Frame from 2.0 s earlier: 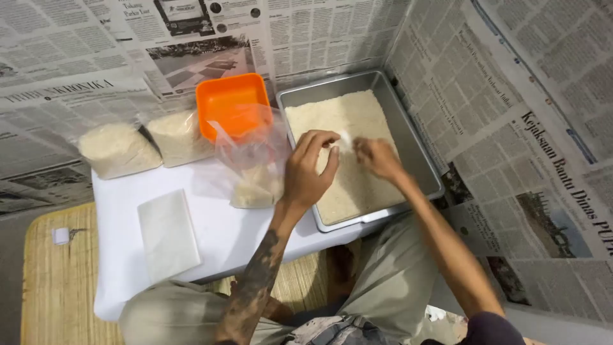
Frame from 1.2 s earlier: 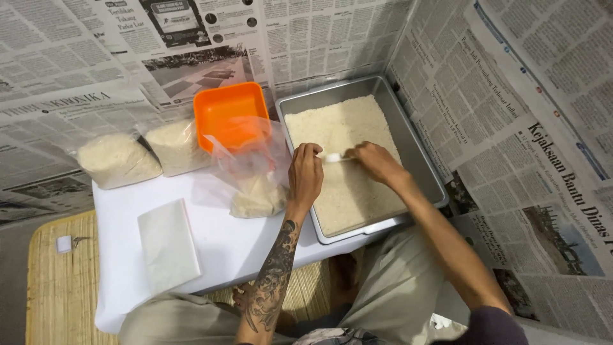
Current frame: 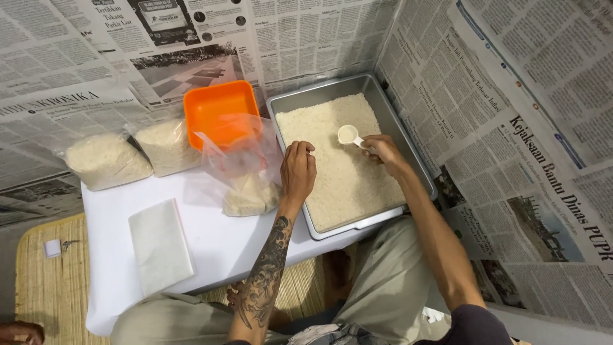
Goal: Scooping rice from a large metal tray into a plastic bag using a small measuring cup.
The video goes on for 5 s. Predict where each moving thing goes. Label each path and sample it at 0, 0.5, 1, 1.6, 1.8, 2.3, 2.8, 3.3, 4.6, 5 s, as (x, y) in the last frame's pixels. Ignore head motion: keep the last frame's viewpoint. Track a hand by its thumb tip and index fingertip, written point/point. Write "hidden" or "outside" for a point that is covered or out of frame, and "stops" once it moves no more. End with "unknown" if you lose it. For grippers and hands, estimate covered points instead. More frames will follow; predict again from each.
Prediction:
small white measuring scoop: (350, 136) (331, 108) (234, 113) (225, 124) (243, 106) (374, 148) (347, 143) (346, 142) (243, 106) (235, 119)
left hand: (308, 157)/(312, 152) (322, 156)/(328, 145) (206, 146)/(210, 139) (201, 147)/(204, 143) (202, 137)/(208, 127) (325, 151)/(327, 139) (316, 148)/(316, 151) (317, 148)/(316, 153) (210, 141)/(207, 134) (206, 143)/(205, 141)
right hand: (366, 145)/(357, 146) (353, 118)/(346, 124) (261, 116)/(255, 123) (260, 123)/(247, 123) (278, 122)/(269, 118) (383, 159)/(383, 162) (357, 155)/(355, 151) (362, 150)/(356, 155) (269, 107)/(264, 118) (257, 120)/(261, 123)

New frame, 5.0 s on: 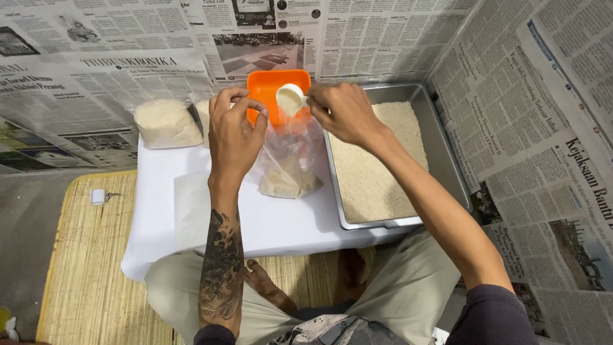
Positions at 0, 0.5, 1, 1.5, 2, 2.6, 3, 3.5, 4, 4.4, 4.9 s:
small white measuring scoop: (292, 99) (286, 104) (374, 131) (392, 133) (378, 138) (381, 139) (383, 116) (309, 81) (287, 100) (313, 72) (376, 144)
left hand: (264, 115)/(264, 112) (263, 115)/(263, 114) (359, 147)/(365, 137) (351, 154)/(353, 151) (350, 157)/(351, 155) (350, 157)/(350, 155) (361, 157)/(362, 149) (273, 117)/(272, 114) (281, 132)/(269, 119) (281, 124)/(272, 114) (369, 154)/(373, 144)
right hand: (312, 103)/(314, 107) (311, 111)/(306, 106) (390, 144)/(386, 136) (404, 133)/(399, 141) (390, 147)/(388, 143) (394, 146)/(392, 150) (397, 126)/(395, 132) (334, 87)/(323, 93) (312, 108)/(309, 105) (340, 90)/(330, 82) (391, 159)/(388, 152)

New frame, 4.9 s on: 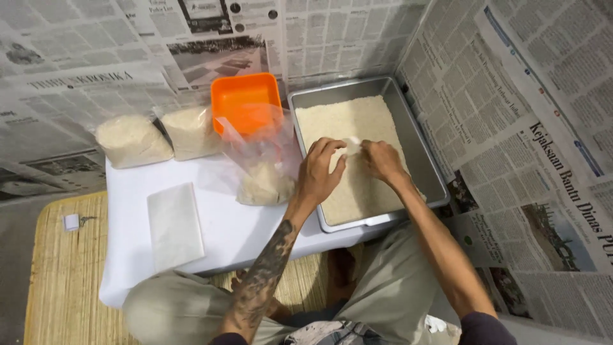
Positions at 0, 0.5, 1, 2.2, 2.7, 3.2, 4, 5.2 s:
small white measuring scoop: (352, 145) (349, 132) (356, 125) (361, 132) (336, 102) (254, 109) (339, 87) (390, 145)
open clear plastic bag partly filled with rice: (262, 164) (262, 164) (262, 164) (262, 164) (262, 164) (264, 180) (261, 169) (261, 169)
left hand: (343, 157)/(345, 146) (321, 152)/(328, 146) (323, 148)/(328, 145) (325, 150)/(328, 148) (311, 148)/(315, 142) (259, 155)/(255, 155) (274, 149)/(269, 141) (319, 148)/(321, 149)
right hand: (369, 158)/(365, 152) (359, 141)/(359, 141) (368, 137)/(367, 136) (372, 141)/(368, 145) (354, 112)/(351, 123) (278, 111)/(274, 118) (353, 103)/(345, 104) (402, 156)/(401, 161)

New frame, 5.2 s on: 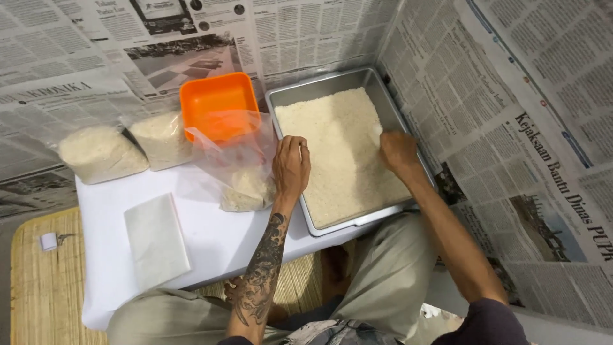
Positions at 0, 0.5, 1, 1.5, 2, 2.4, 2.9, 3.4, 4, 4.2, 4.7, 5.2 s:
small white measuring scoop: (376, 134) (368, 127) (367, 138) (358, 136) (342, 120) (246, 118) (196, 142) (183, 156) (323, 146) (318, 150) hidden hidden
open clear plastic bag partly filled with rice: (239, 170) (239, 170) (239, 170) (239, 170) (239, 170) (239, 170) (232, 187) (235, 192) (238, 179) (238, 179) (233, 180) (226, 170)
left hand: (303, 145)/(306, 146) (303, 142)/(305, 145) (304, 143)/(307, 146) (305, 147)/(307, 150) (317, 152)/(320, 148) (221, 133)/(194, 116) (192, 144)/(185, 127) (194, 143)/(185, 127) (193, 162)/(193, 156) (210, 181)/(207, 166) (213, 177)/(212, 178) (203, 156)/(205, 161)
right hand: (389, 145)/(389, 150) (375, 140)/(378, 139) (371, 137)/(368, 149) (369, 143)/(364, 145) (358, 124)/(356, 131) (289, 103)/(284, 113) (251, 121)/(255, 121) (259, 126)/(252, 120) (346, 136)/(342, 140) (333, 147)/(333, 132) (268, 154)/(270, 153) (277, 172)/(274, 150)

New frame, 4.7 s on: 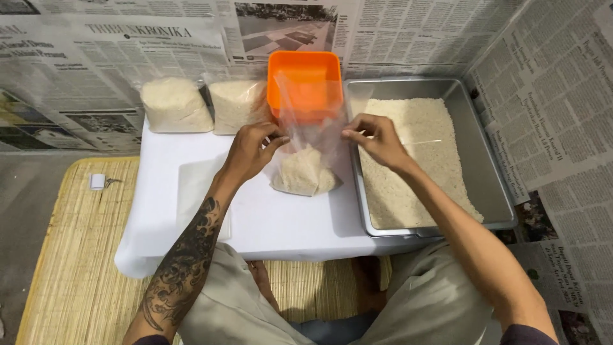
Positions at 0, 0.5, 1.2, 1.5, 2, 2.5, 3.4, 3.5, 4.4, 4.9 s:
open clear plastic bag partly filled with rice: (306, 149) (311, 131) (312, 134) (314, 132) (311, 128) (299, 118) (322, 121) (324, 122) (299, 135) (304, 146)
left hand: (286, 142)/(284, 143) (299, 109)/(297, 116) (296, 100)/(300, 109) (287, 96)/(293, 103) (290, 101)/(292, 109) (243, 112)/(243, 119) (322, 177)/(314, 136) (309, 156)/(302, 128) (285, 108)/(262, 83) (298, 130)/(282, 95)
right hand: (342, 135)/(345, 133) (351, 152)/(350, 131) (323, 189)/(318, 149) (316, 191)/(311, 150) (340, 146)/(339, 147) (336, 113)/(328, 119) (367, 95)/(360, 102) (368, 95)/(360, 100) (334, 135)/(330, 127) (342, 131)/(336, 130)

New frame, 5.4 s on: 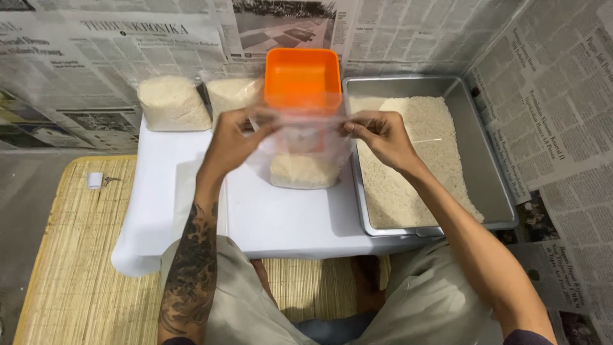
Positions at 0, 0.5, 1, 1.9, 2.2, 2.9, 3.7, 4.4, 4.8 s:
small white measuring scoop: hidden hidden hidden (403, 129) (440, 130) (427, 127) (423, 125) (412, 104) (416, 99)
left hand: (279, 128)/(279, 117) (278, 124)/(278, 123) (268, 88)/(271, 90) (395, 142)/(405, 131) (381, 131)/(383, 123) (378, 134)/(377, 126) (381, 135)/(386, 128) (296, 82)/(293, 68) (305, 87)/(298, 86)
right hand: (344, 124)/(337, 121) (348, 120)/(340, 119) (364, 96)/(357, 99) (425, 144)/(418, 138) (447, 149)/(446, 139) (429, 140)/(428, 137) (438, 131)/(435, 136) (433, 112)/(419, 116) (436, 107)/(422, 112)

